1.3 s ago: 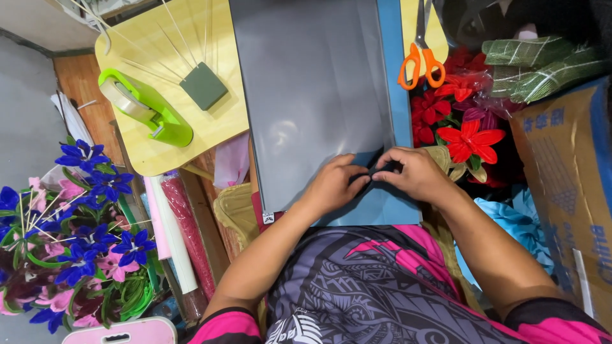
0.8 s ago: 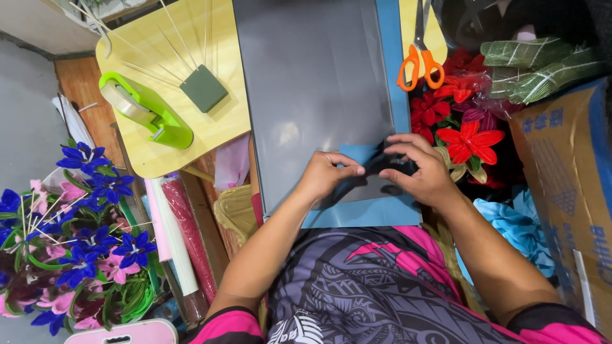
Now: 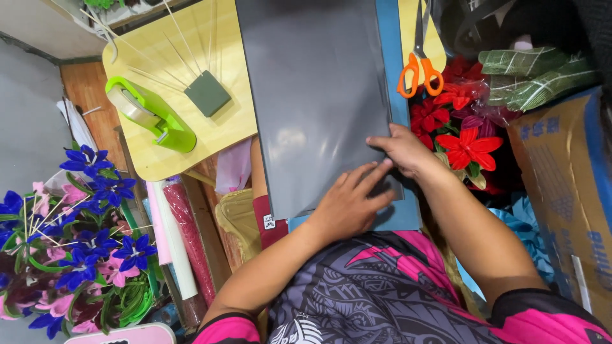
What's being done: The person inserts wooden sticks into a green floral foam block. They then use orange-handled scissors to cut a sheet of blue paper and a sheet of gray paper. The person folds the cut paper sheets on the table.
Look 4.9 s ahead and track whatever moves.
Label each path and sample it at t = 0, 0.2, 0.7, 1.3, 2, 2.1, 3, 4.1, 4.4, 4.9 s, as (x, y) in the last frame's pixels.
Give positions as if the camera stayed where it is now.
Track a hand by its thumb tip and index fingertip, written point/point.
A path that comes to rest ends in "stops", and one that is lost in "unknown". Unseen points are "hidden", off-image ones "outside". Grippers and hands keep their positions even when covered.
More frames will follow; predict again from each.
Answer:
bunch of gray paper sheets: (318, 100) (316, 98) (364, 106) (352, 105) (349, 99) (351, 99) (330, 74) (30, 250) (154, 232) (190, 222)
left hand: (379, 206)/(394, 193) (346, 188)/(346, 169) (302, 156)/(298, 152) (314, 145)/(293, 135) (310, 132)/(293, 123) (307, 133)/(290, 118) (266, 133)/(241, 113) outside (139, 274)/(132, 278) (196, 266)/(185, 274)
right hand: (368, 135)/(371, 132) (355, 138)/(355, 129) (413, 141)/(414, 117) (405, 139)/(410, 136) (394, 134)/(403, 124) (391, 133)/(402, 122) (370, 120)/(373, 95) unknown

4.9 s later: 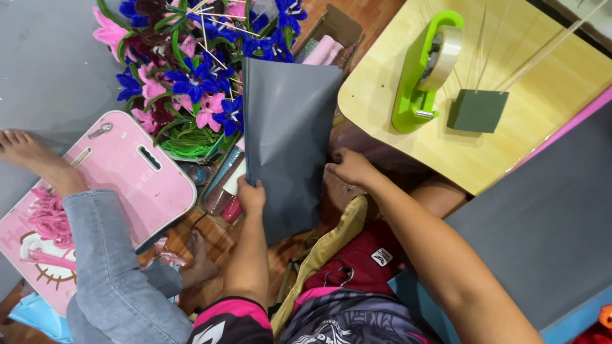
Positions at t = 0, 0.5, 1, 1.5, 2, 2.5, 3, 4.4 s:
bunch of gray paper sheets: (287, 143) (298, 156) stops
single folded gray paper sheet: (545, 215) (588, 237) (557, 236) (545, 226) (567, 265) (574, 252) (581, 325) (568, 302)
left hand: (259, 181)/(245, 175) (390, 195)/(393, 187) (482, 241)/(497, 227) (465, 230)/(479, 218) (506, 266)/(522, 247) (553, 306)/(551, 271) (504, 173)/(489, 143) (458, 193)/(467, 184)
right hand: (324, 166)/(335, 158) (447, 234)/(444, 214) (571, 322)/(582, 329) (557, 312)/(552, 319) outside outside outside outside

